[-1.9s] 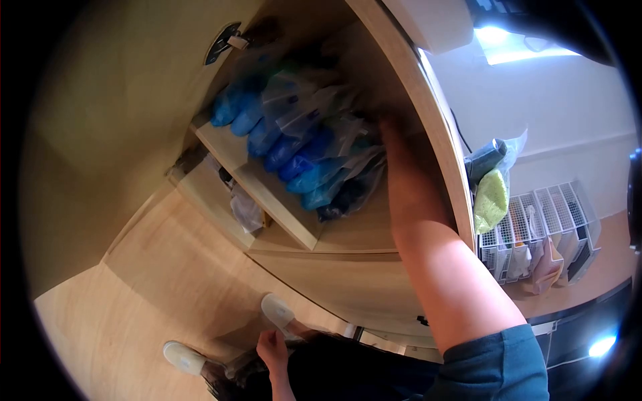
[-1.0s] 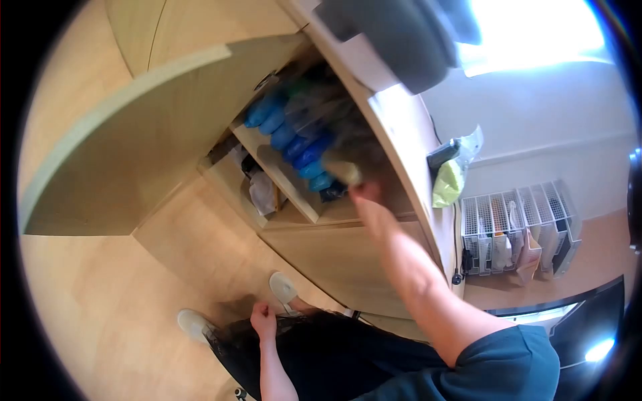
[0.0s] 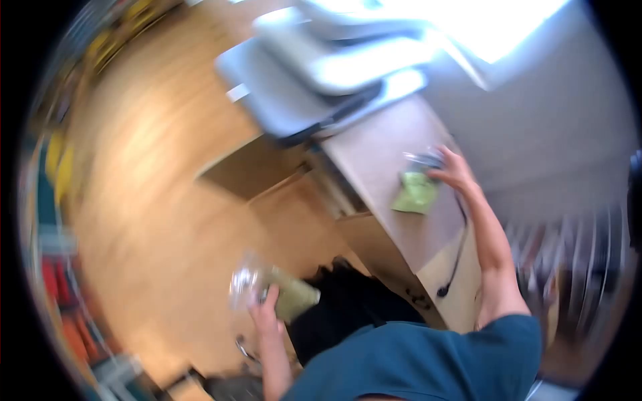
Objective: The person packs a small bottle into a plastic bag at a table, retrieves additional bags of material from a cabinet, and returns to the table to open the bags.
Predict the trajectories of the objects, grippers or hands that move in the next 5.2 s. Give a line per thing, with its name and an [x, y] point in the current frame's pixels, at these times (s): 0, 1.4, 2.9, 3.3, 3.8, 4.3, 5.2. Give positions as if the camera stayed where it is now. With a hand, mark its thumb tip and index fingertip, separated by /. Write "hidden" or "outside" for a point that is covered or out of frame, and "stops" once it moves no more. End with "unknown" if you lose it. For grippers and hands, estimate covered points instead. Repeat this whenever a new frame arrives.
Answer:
olive green material bag labeled B26: [282, 292] [48, 255] hidden hidden hidden hidden hidden
light green material bag labeled B24: [416, 188] [61, 177] [31, 182] hidden hidden hidden hidden
dark green material bag: [428, 163] [66, 160] [34, 173] [31, 176] hidden hidden hidden
left hand: [276, 286]/[267, 273] [46, 273]/[50, 265] unknown
right hand: [430, 174]/[435, 149] [57, 155]/[54, 159] unknown

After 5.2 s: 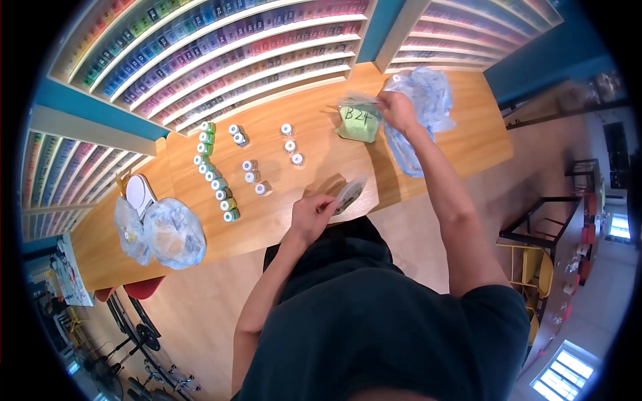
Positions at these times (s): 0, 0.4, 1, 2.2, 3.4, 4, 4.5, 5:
olive green material bag labeled B26: [347, 197] [347, 198] [348, 195] [370, 150] stops
light green material bag labeled B24: [358, 121] [352, 113] [349, 111] [342, 98] stops
dark green material bag: [361, 102] [347, 96] [341, 92] [338, 158] [327, 216] [306, 208] [305, 210] [314, 196]
small clear bottle: [249, 167] [249, 167] [249, 167] [249, 167] [249, 167] [249, 167] [243, 168] [292, 200]
white bottle cap: [247, 165] [247, 165] [247, 165] [247, 165] [247, 165] [247, 165] [264, 176] [291, 191]
left hand: [335, 204]/[334, 200] [335, 205]/[334, 202] [341, 197]/[341, 196] [314, 141]/[313, 140] [318, 211]/[319, 218] [279, 222]/[275, 227] [284, 227]/[283, 218] [297, 216]/[278, 206]
right hand: [378, 106]/[379, 103] [367, 90]/[360, 86] [373, 97]/[375, 83] [344, 111]/[338, 115] [326, 211]/[328, 214] [320, 201]/[327, 201] [251, 171]/[238, 168] [289, 194]/[291, 183]

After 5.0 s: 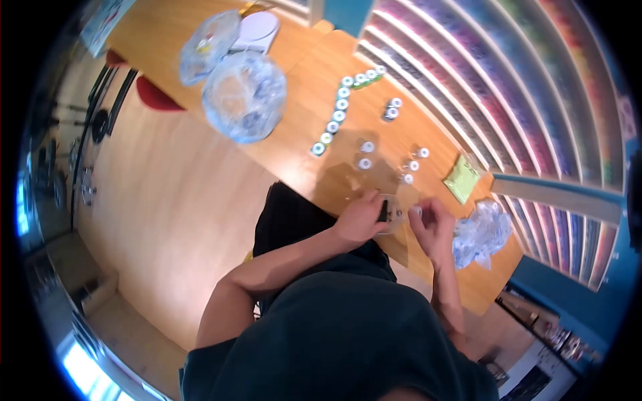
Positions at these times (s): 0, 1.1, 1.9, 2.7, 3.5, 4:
dark green material bag: [386, 213] [376, 202] stops
small clear bottle: [399, 214] [384, 204] [388, 219] [405, 229] [400, 233] [387, 232]
white bottle cap: [414, 213] [386, 200] [410, 252] hidden hidden hidden
left hand: [386, 224]/[381, 202] [379, 216]/[380, 196] [385, 228]/[385, 212] [397, 231]/[397, 217] [385, 221]/[401, 214] [389, 232]/[395, 200]
right hand: [410, 211]/[418, 207] [375, 207]/[386, 194] [408, 250]/[414, 245] [403, 239]/[412, 239] [401, 244]/[414, 231] [385, 233]/[391, 226]

